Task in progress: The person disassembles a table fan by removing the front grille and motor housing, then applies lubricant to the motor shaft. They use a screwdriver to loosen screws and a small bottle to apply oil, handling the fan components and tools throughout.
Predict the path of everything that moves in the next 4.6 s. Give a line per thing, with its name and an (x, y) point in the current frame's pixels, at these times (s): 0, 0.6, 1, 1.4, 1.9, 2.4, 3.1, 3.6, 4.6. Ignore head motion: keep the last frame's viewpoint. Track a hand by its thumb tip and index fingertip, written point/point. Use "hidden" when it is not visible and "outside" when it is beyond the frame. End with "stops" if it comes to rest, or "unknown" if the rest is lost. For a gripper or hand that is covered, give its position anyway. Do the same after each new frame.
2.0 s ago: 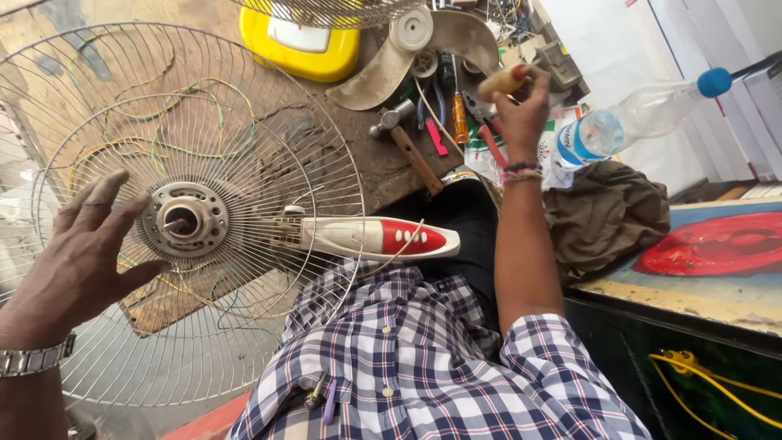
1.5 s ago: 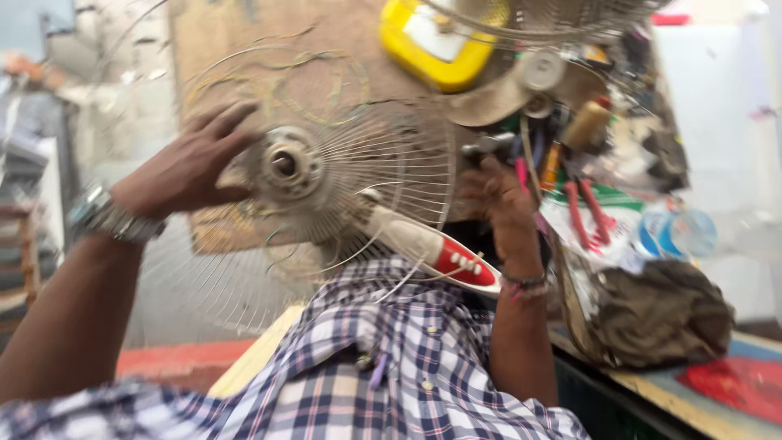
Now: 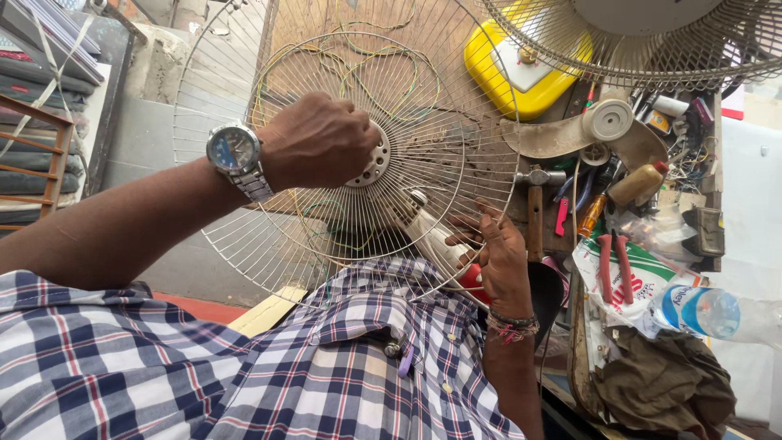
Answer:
left hand: (370, 143)/(337, 144) (366, 139)/(328, 152) (376, 141)/(349, 140) (375, 144)/(339, 147) (370, 142)/(336, 159) (372, 161)/(345, 152) (374, 164)/(374, 149) (377, 135)/(338, 151) (374, 146)/(341, 154)

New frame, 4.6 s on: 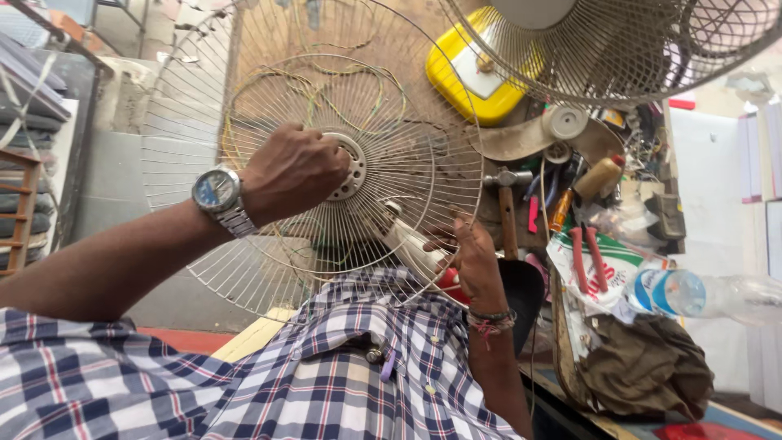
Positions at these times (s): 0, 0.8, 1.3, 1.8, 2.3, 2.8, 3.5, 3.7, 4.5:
left hand: (344, 164)/(313, 174) (342, 172)/(342, 159) (344, 174)/(325, 165) (343, 157)/(312, 176) (335, 155)/(311, 177) (346, 167)/(317, 170) (345, 166)/(327, 160) (351, 162)/(318, 167) (349, 150)/(317, 167)

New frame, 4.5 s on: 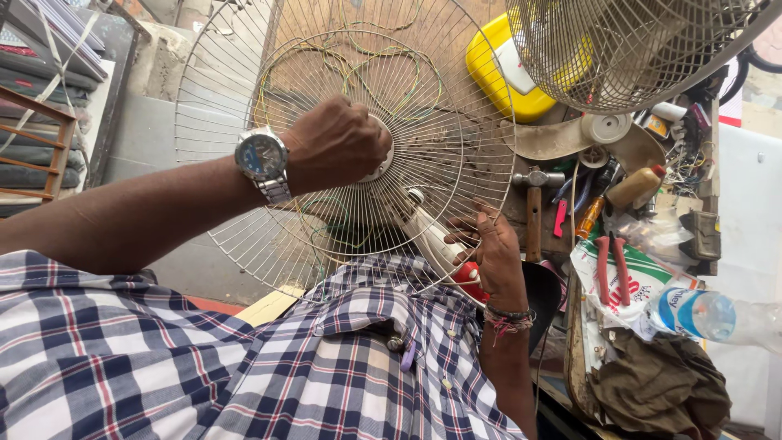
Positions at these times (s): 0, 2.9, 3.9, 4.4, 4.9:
white table fan with wire grille: (375, 171) (392, 130) (421, 172) (430, 167) (426, 165)
left hand: (383, 135)/(350, 149) outside (354, 83)/(352, 94) (381, 128)/(367, 144) (384, 131)/(386, 137)
right hand: (484, 213)/(472, 201) (460, 209)/(485, 174) (453, 251)/(505, 191) (376, 192)/(433, 125) (387, 187)/(449, 124)

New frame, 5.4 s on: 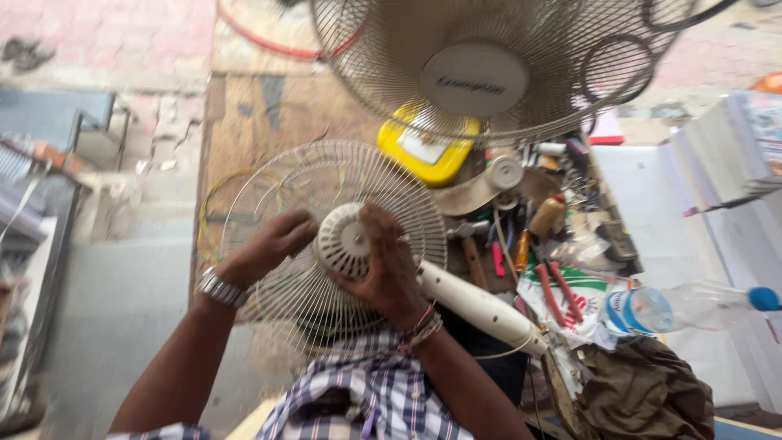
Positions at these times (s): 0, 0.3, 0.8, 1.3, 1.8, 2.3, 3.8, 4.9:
left hand: (316, 225)/(316, 239) (314, 214)/(316, 235) (309, 214)/(311, 229) (309, 214)/(312, 224) stops

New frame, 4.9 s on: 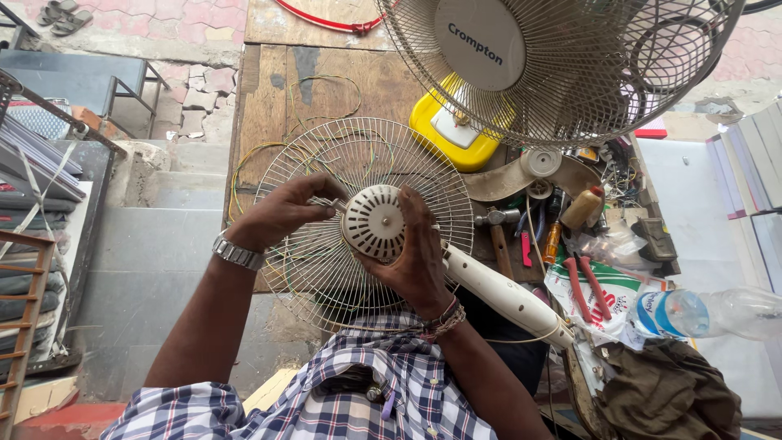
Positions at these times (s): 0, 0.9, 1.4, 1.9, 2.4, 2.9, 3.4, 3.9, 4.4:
small dirty scrap of cloth: (324, 203) (331, 187) (336, 195) (340, 203) (332, 181) (412, 229) (565, 228) hidden hidden
left hand: (338, 203)/(343, 202) (339, 195)/(340, 195) (343, 193)/(342, 200) (341, 184)/(341, 196) (325, 175)/(330, 177) (380, 226)/(375, 205) (356, 236)/(336, 188) (364, 275)/(331, 217) (367, 257)/(340, 212)
right hand: (356, 261)/(403, 195) (356, 258)/(404, 189) (357, 257)/(408, 187) (373, 249)/(418, 178) (372, 256)/(414, 181) (431, 235)/(435, 221) (557, 228)/(562, 221) (461, 303)/(483, 250) (488, 258)/(485, 219)

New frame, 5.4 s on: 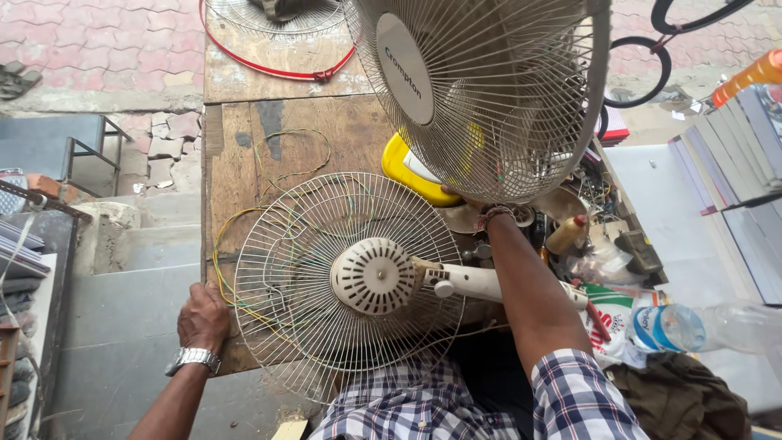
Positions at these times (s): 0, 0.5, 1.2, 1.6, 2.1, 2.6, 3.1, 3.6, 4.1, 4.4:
white table fan with wire grille: (381, 276) (381, 276) (381, 276) (381, 276) (380, 277) (388, 241) stops
Crompton fan with yellow base: (446, 108) (402, 96) (364, 68) (372, 32) (373, 47) stops
left hand: (212, 275)/(206, 289) (209, 290)/(203, 304) (207, 296)/(201, 309) (210, 292)/(206, 304) (213, 276)/(207, 289) (261, 297)/(231, 274) (299, 306)/(267, 273) (279, 299)/(249, 275) (273, 295)/(241, 277) (275, 298)/(247, 281)
right hand: (431, 180)/(451, 161) (402, 172)/(414, 167) (379, 166)/(393, 135) (389, 122)/(404, 105) (427, 315)/(421, 258) (430, 250)/(431, 229) (466, 302)/(476, 297) (447, 312)/(444, 282) (442, 312)/(446, 270) (444, 314)/(448, 271)

